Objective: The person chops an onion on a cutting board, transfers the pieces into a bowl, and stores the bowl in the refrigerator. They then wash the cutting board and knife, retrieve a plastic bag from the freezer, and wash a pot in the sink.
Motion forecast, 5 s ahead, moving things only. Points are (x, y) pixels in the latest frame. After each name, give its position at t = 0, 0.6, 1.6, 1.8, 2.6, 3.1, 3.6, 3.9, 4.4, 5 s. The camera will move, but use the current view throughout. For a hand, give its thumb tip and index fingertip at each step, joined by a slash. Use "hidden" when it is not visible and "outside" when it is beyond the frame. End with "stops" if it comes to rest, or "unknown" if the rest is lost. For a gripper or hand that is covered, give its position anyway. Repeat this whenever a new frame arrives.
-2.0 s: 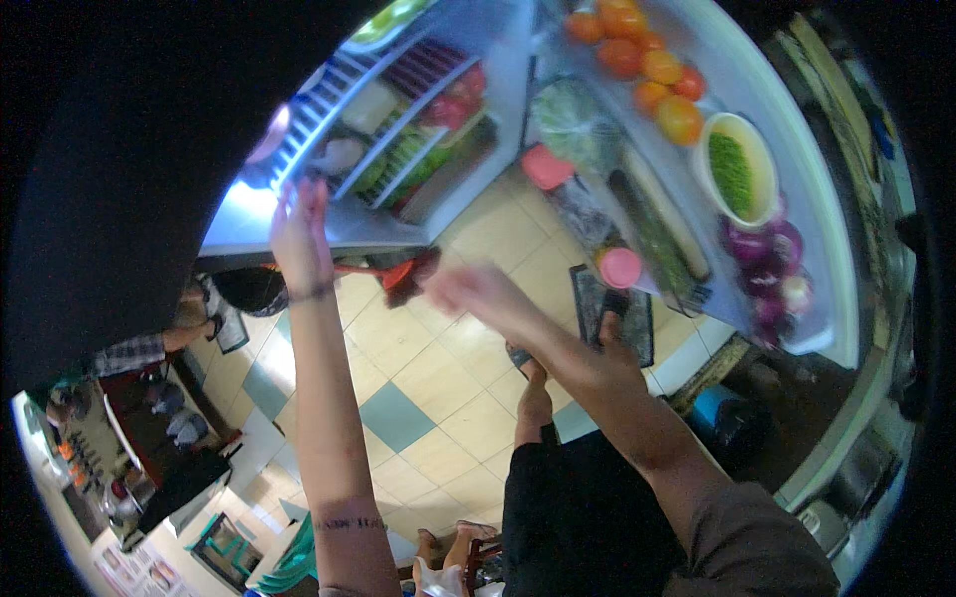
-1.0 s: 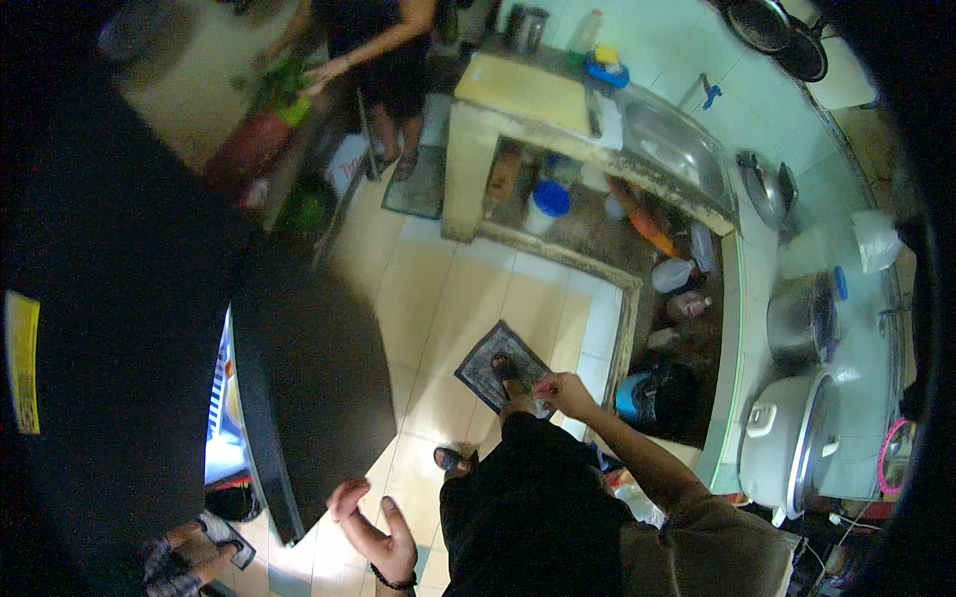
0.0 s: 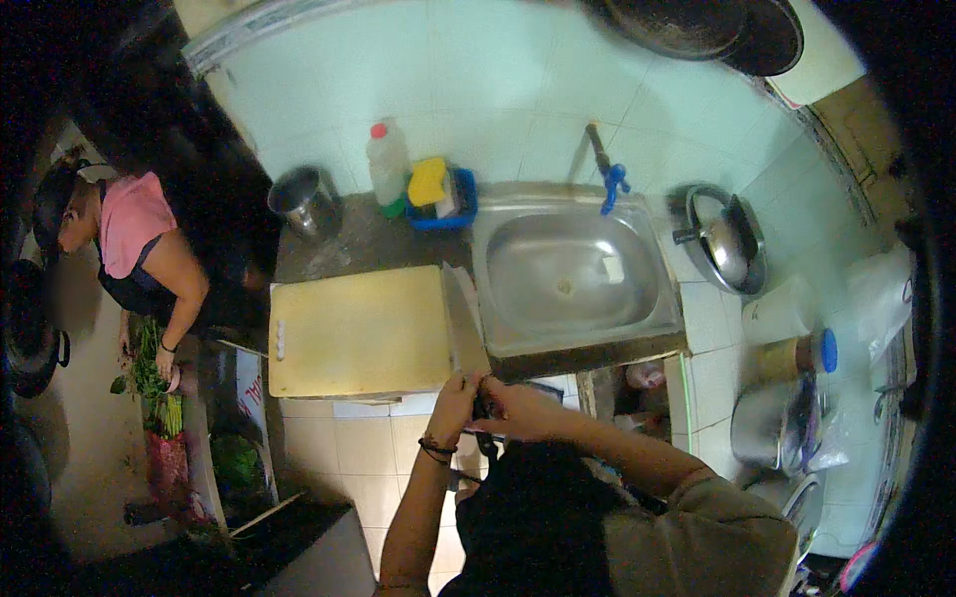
kitchen knife: (468, 343) (645, 201) (663, 172) (678, 178) hidden hidden hidden hidden hidden hidden
yellow cutting board: (361, 331) (361, 331) (361, 331) (361, 331) (361, 331) (362, 347) (363, 318) (482, 256) (545, 253) (541, 248)
left hand: (477, 370)/(481, 379) (577, 243)/(565, 252) (582, 235)/(578, 229) (602, 266)/(599, 263) (354, 305)/(347, 298) (280, 334)/(267, 336) (287, 267)/(262, 252) (449, 204)/(430, 190) (538, 200)/(530, 191) (541, 191)/(534, 186)
right hand: (484, 417)/(487, 388) (636, 183)/(637, 174) (639, 212)/(631, 208) (607, 274)/(597, 270) (630, 196)/(632, 199) (647, 186)/(645, 180) (623, 170)/(621, 158) (611, 207)/(606, 206) (557, 233)/(551, 213) (600, 245)/(592, 237)

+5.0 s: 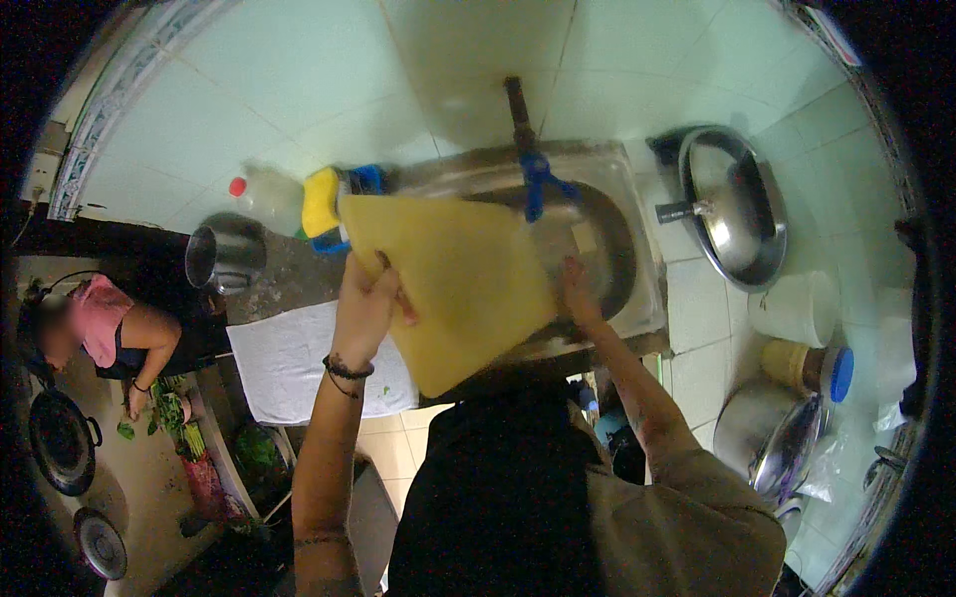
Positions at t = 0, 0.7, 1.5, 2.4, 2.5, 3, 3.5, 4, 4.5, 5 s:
blue faucet handle: (562, 185) (562, 185) (562, 185) (545, 170) (558, 185) stops
yellow cutting board: (453, 287) (468, 289) (469, 288) (431, 246) (404, 228) (479, 244) (846, 177) hidden hidden hidden
left hand: (398, 271)/(395, 254) (420, 275)/(412, 247) (430, 271)/(424, 247) (385, 243)/(380, 188) (344, 235)/(338, 169) (492, 260)/(641, 189) unknown
right hand: (535, 275)/(531, 253) (498, 256)/(497, 227) (529, 268)/(536, 249) (567, 201)/(557, 193) (572, 213)/(556, 202) (557, 315)/(579, 251) (903, 254)/(894, 238) unknown

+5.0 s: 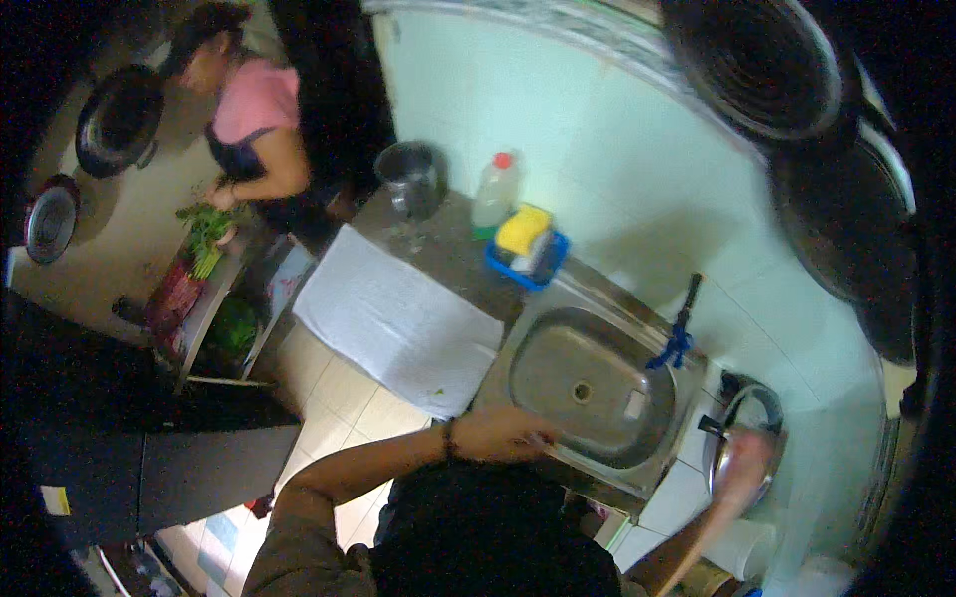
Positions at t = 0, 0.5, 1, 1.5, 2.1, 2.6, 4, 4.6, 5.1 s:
white cloth: (397, 321) (379, 326) (380, 283) (386, 326) (386, 323) (386, 324) (531, 357) (594, 394) (621, 385)
left hand: (541, 453)/(552, 442) (312, 247)/(307, 228) (278, 217)/(283, 211) (297, 306)/(299, 302) (303, 272)/(304, 265) (291, 323)/(297, 314) (519, 354)/(544, 326) (591, 393)/(592, 387) (633, 377)/(621, 371)
right hand: (751, 451)/(762, 440) (456, 328)/(466, 316) (499, 290)/(507, 288) (477, 349)/(480, 346) (482, 330)/(486, 324) (478, 358)/(485, 353) (509, 371)/(515, 354) (592, 400)/(594, 400) (633, 397)/(631, 388)

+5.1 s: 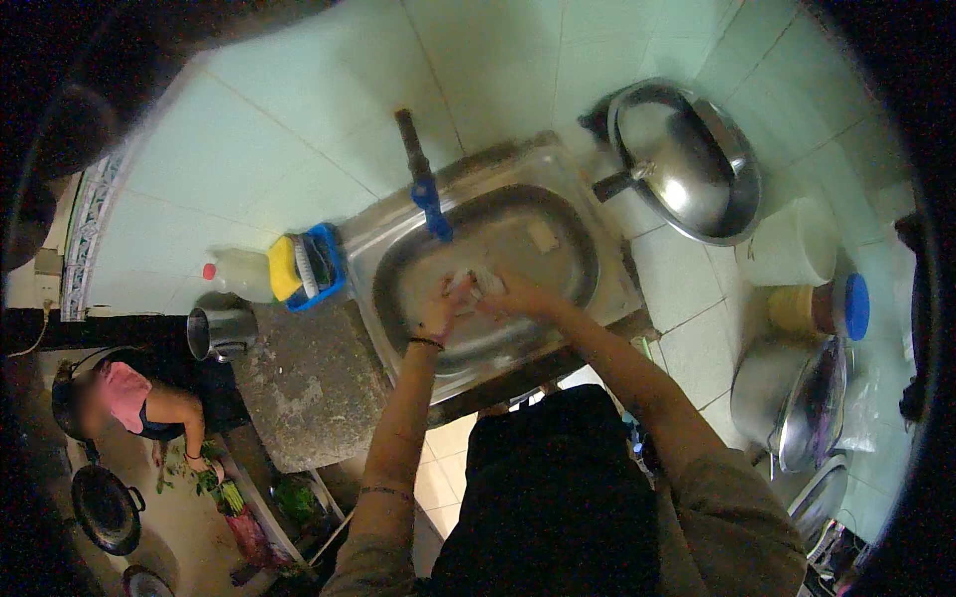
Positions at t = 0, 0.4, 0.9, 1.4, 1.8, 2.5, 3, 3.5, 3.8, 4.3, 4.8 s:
white cloth: (472, 290) (560, 301) (701, 311) (735, 313) (651, 319) hidden hidden hidden hidden hidden hidden
steel pot with side handle: (221, 331) (221, 331) (221, 331) (221, 331) (221, 331) (204, 333) (221, 363) (288, 530) outside outside outside
left hand: (464, 280)/(462, 276) (539, 271)/(548, 276) (660, 329)/(663, 307) (673, 297)/(692, 286) (610, 312)/(623, 290) (445, 594)/(424, 596) (531, 596)/outside (583, 584)/(580, 584) outside outside outside
right hand: (480, 300)/(482, 283) (591, 279)/(580, 269) (726, 326)/(724, 304) (769, 337)/(773, 335) (682, 361)/(687, 356) (177, 417)/(193, 418) (209, 444)/(225, 445) outside outside outside outside

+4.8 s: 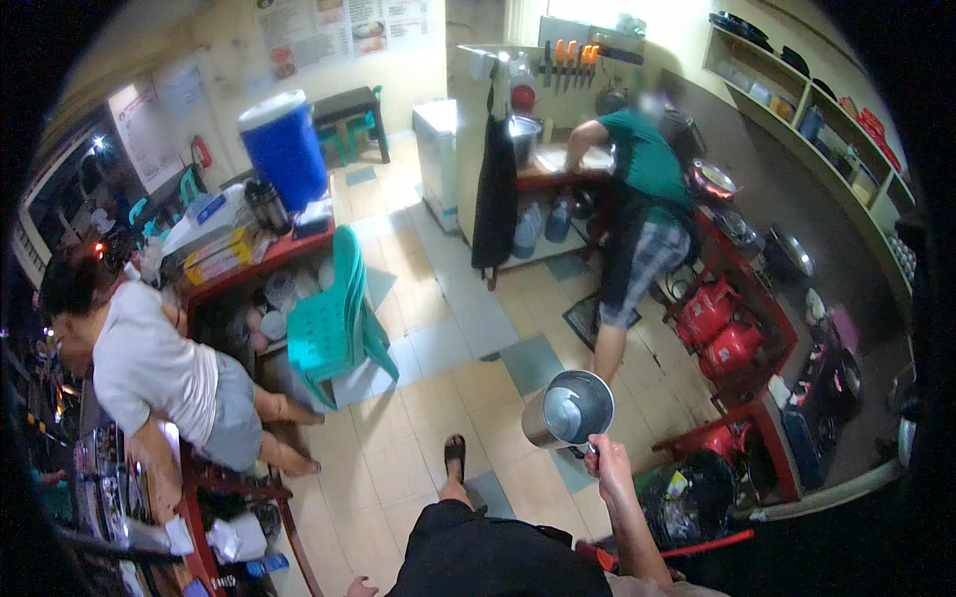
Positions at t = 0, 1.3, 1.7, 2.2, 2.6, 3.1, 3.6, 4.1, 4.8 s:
steel pot with side handle: (569, 410) (516, 141) (535, 126) (586, 119) (604, 127) (608, 136) (602, 134) (602, 134) hidden
left hand: (379, 576)/(372, 570) (468, 91)/(468, 85) (503, 70)/(505, 65) (512, 71)/(510, 72) (524, 72)/(523, 72) (538, 73)/(537, 74) (520, 71)/(519, 72) (475, 68)/(474, 66) (379, 166)/(379, 174)
right hand: (594, 437)/(596, 457) (516, 137)/(512, 139) (537, 123)/(532, 126) (589, 120)/(586, 123) (607, 127)/(603, 130) (610, 135)/(609, 143) (584, 128)/(585, 128) (498, 70)/(492, 69) (397, 140)/(399, 143)

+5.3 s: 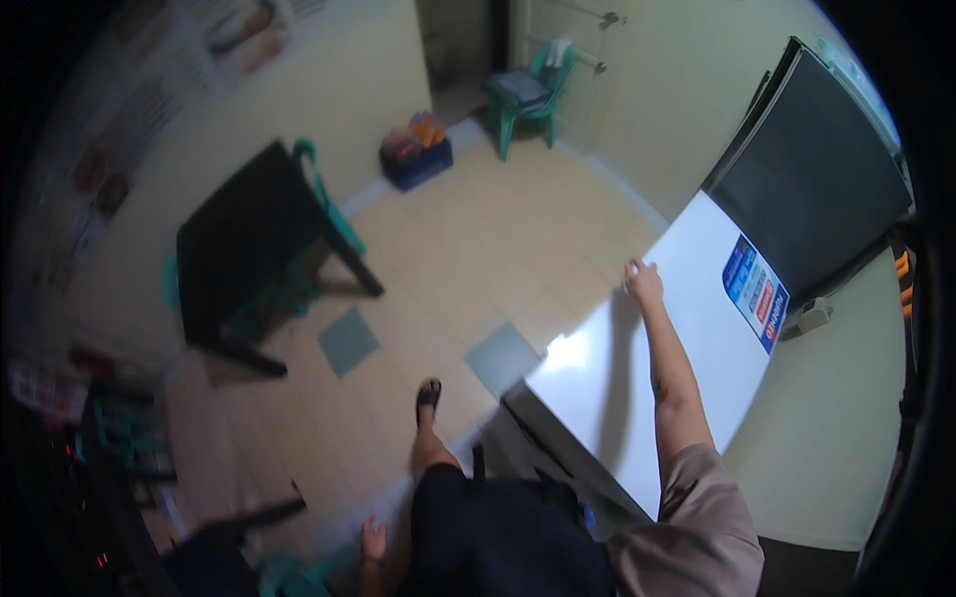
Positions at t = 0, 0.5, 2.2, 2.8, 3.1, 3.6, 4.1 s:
white chest freezer lid: (665, 343) (686, 347) (807, 377) (812, 401) (779, 317) (709, 339) (752, 409)
plastic bag of frozen food: hidden hidden (674, 413) (705, 379) (662, 243) (624, 212) (652, 407)
left hand: (383, 520)/(372, 511) (356, 251)/(355, 244) (668, 414)/(666, 421) (700, 373)/(708, 382) (674, 236)/(676, 249) (632, 172)/(631, 185) (655, 383)/(661, 391)
right hand: (629, 272)/(633, 265) (630, 248)/(635, 244) (852, 273)/(859, 282) (855, 288)/(858, 298) (806, 242)/(815, 242) (676, 244)/(679, 248) (673, 430)/(668, 421)

